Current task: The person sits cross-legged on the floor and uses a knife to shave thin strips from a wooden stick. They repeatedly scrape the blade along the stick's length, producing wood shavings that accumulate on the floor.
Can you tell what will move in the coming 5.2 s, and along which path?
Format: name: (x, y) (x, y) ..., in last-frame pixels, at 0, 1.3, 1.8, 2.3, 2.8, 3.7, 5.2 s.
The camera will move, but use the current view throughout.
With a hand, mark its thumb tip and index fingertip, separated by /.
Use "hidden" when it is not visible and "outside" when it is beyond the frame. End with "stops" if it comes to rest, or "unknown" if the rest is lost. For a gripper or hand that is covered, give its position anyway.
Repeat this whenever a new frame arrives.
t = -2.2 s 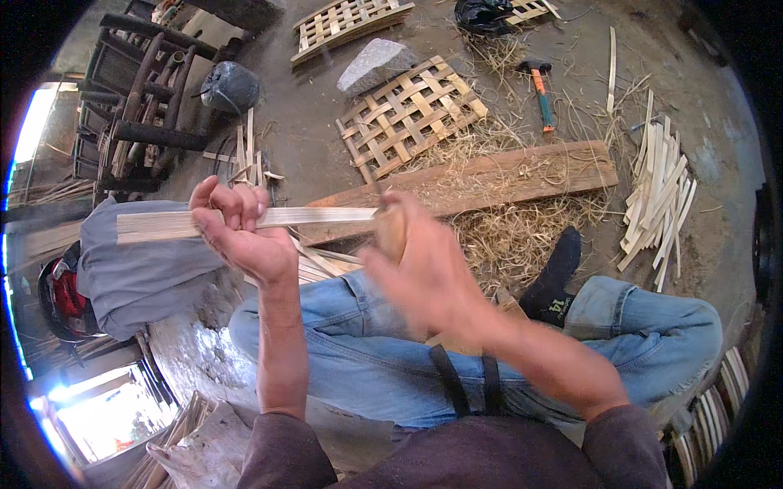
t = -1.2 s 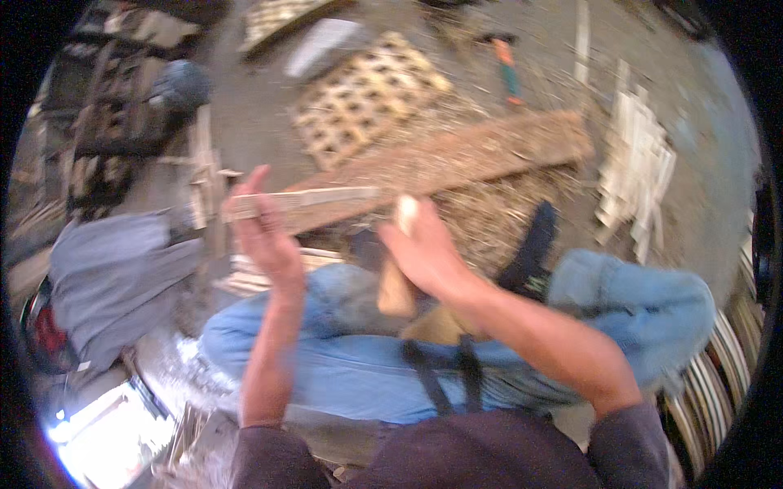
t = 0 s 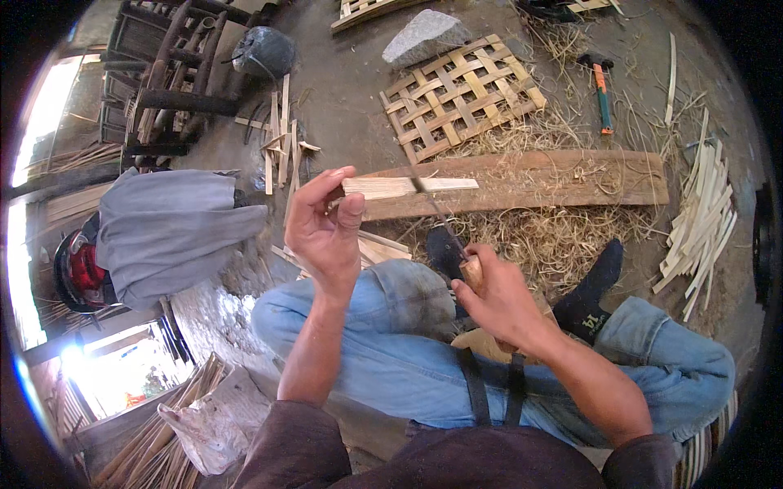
pale flat wooden stick: (406, 186) (429, 219) (432, 218) (428, 219) (420, 218) (418, 218) (405, 212)
long knife with wooden handle: (454, 238) (466, 250) (472, 247) (457, 248) (417, 270) (465, 250) (450, 243)
left hand: (358, 194)/(335, 171) (365, 246)/(353, 243) (370, 255)/(357, 252) (364, 245)/(356, 226) (356, 245)/(342, 235) (347, 243)/(345, 231) (315, 239)/(305, 217)
right hand: (456, 286)/(469, 254) (460, 299)/(472, 273) (473, 292)/(480, 268) (466, 290)/(481, 276) (445, 322)/(458, 297) (470, 293)/(481, 266) (461, 291)/(474, 272)

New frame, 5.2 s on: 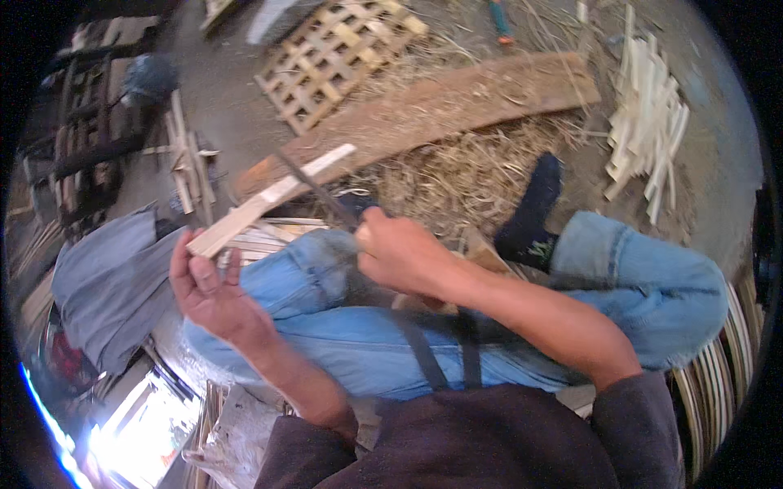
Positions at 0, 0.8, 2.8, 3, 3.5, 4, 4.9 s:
pale flat wooden stick: (272, 196) (263, 209) (273, 209) (274, 213) (273, 205) (273, 205) (285, 194)
long knife with wooden handle: (339, 208) (319, 248) (347, 185) (297, 269) (319, 242) (305, 258) (270, 267)
left hand: (190, 258)/(182, 238) (210, 264)/(205, 255) (222, 268)/(212, 257) (223, 268)/(214, 253) (221, 264)/(212, 252) (216, 267)/(207, 260) (219, 264)/(210, 267)
right hand: (365, 256)/(376, 231) (342, 298)/(343, 262) (380, 247)/(390, 210) (342, 318)/(346, 273) (359, 290)/(352, 253) (364, 310)/(356, 269) (349, 303)/(346, 265)

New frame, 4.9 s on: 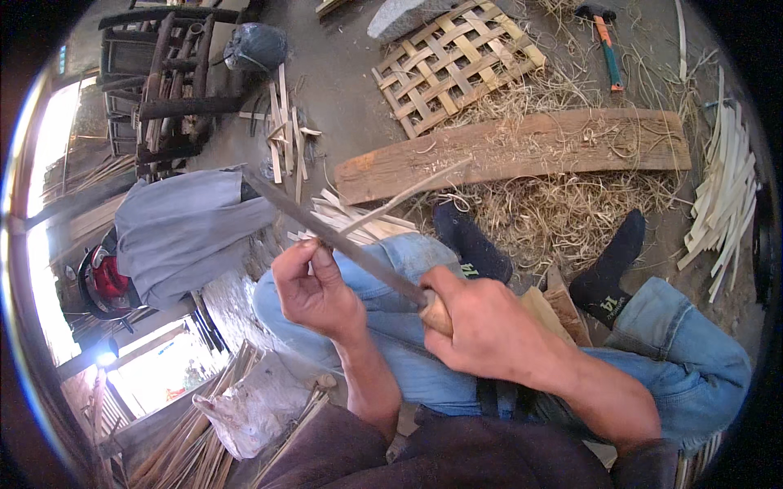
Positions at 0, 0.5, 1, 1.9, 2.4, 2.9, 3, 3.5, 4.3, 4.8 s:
pale flat wooden stick: (403, 197) (385, 206) (387, 206) (378, 210) (379, 210) (384, 208) (380, 210) (382, 205) (375, 203) (361, 211)
long knife with wooden handle: (369, 262) (478, 195) (397, 259) (408, 248) (388, 268) (376, 266) (398, 260) (454, 231) (471, 220) (409, 245)
left hand: (319, 247)/(309, 247) (317, 251)/(310, 240) (318, 249)/(308, 233) (306, 253)/(302, 240) (309, 253)/(307, 241) (304, 250)/(305, 240) (304, 250)/(305, 241) (302, 247)/(303, 243) (298, 241)/(298, 232) (305, 251)/(298, 239)
right hand: (438, 315)/(444, 278) (488, 255)/(500, 240) (434, 307)/(440, 274) (432, 315)/(439, 280) (423, 335)/(435, 302) (429, 335)/(438, 293) (431, 331)/(439, 291) (464, 279)/(475, 256) (466, 265)/(480, 244) (432, 313)/(440, 282)

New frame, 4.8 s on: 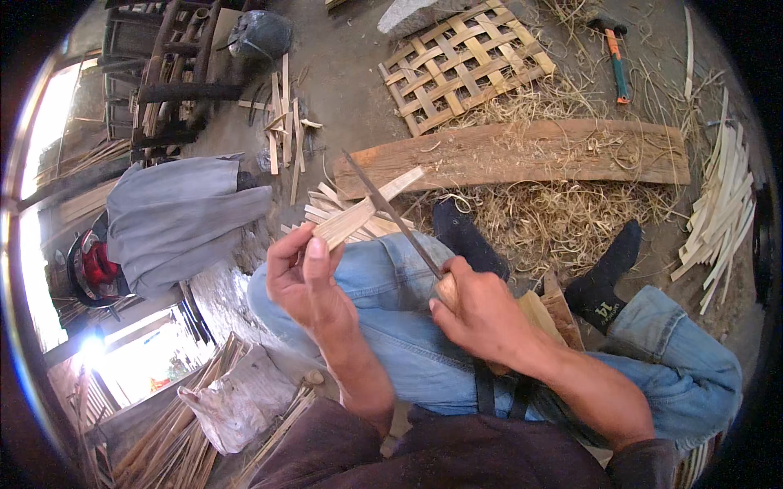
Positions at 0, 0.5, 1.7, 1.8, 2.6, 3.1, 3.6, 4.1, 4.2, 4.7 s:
pale flat wooden stick: (368, 205) (405, 198) (402, 190) (403, 192) (401, 193) (402, 197) (398, 191) stops
long knife with wooden handle: (414, 242) (383, 261) (459, 199) (454, 184) (486, 199) (492, 187) (397, 236) (415, 232) (433, 229) (457, 218)
left hand: (309, 243)/(301, 230) (308, 240)/(304, 231) (316, 228)/(310, 222) (316, 229)/(310, 225) (314, 228)/(311, 221) (318, 229)/(315, 211) (305, 223)/(306, 208) stops
right hand: (434, 311)/(442, 281) (418, 337)/(437, 300) (471, 256)/(482, 238) (468, 258)/(480, 238) (501, 239)/(509, 229) (507, 243)/(518, 230) (421, 302)/(430, 271) (439, 284)/(446, 254) (446, 273)/(454, 247) (474, 255)/(481, 235)

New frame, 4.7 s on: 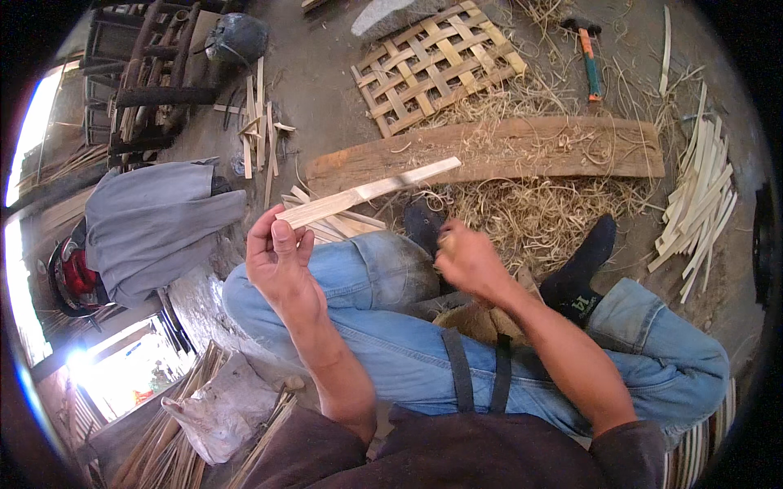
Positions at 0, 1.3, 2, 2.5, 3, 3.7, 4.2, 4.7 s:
long knife with wooden handle: (428, 216) (463, 188) (438, 182) (415, 211) (465, 199) (369, 254) (348, 254) (419, 206)
left hand: (274, 222)/(275, 210) (270, 224)/(265, 212) (279, 229)/(262, 221) (280, 236)/(267, 231) (280, 231)/(265, 225) (262, 232)/(268, 221) stops
right hand: (446, 253)/(452, 233) (478, 230)/(494, 218) (440, 249)/(454, 232) (438, 252)/(448, 233) (477, 233)/(488, 223) (427, 317)/(448, 287) (392, 301)/(405, 277) (443, 251)/(455, 241)

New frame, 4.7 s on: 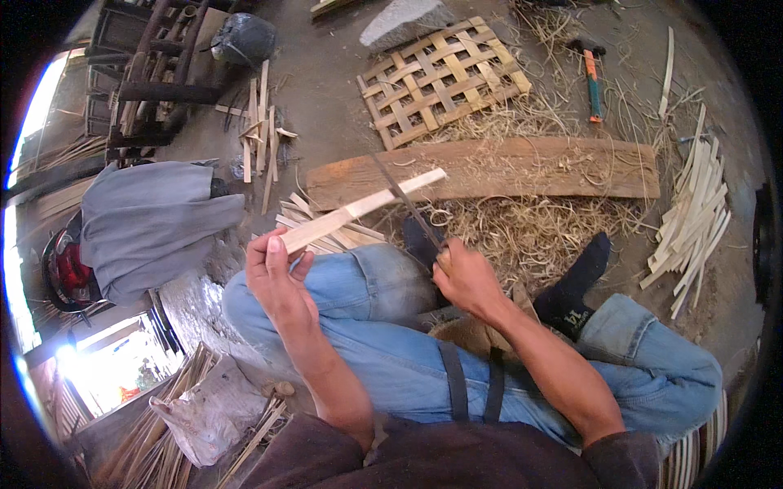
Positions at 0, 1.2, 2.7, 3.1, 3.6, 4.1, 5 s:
pale flat wooden stick: (358, 208) (376, 204) (381, 198) (381, 200) (384, 202) (385, 204) (357, 222)
long knife with wooden handle: (421, 220) (388, 237) (375, 240) (398, 232) (414, 228) (423, 220) (460, 215)
left hand: (269, 237)/(278, 232) (280, 224)/(291, 224) (299, 212)/(302, 242) (301, 218)/(303, 245) (322, 227)/(313, 247) (318, 228)/(308, 248) (269, 228)/(276, 237)
right hand: (443, 265)/(454, 256) (407, 289)/(423, 271) (400, 297)/(413, 269) (421, 281)/(430, 255) (437, 289)/(447, 260) (454, 263)/(464, 242) (473, 259)/(485, 246)

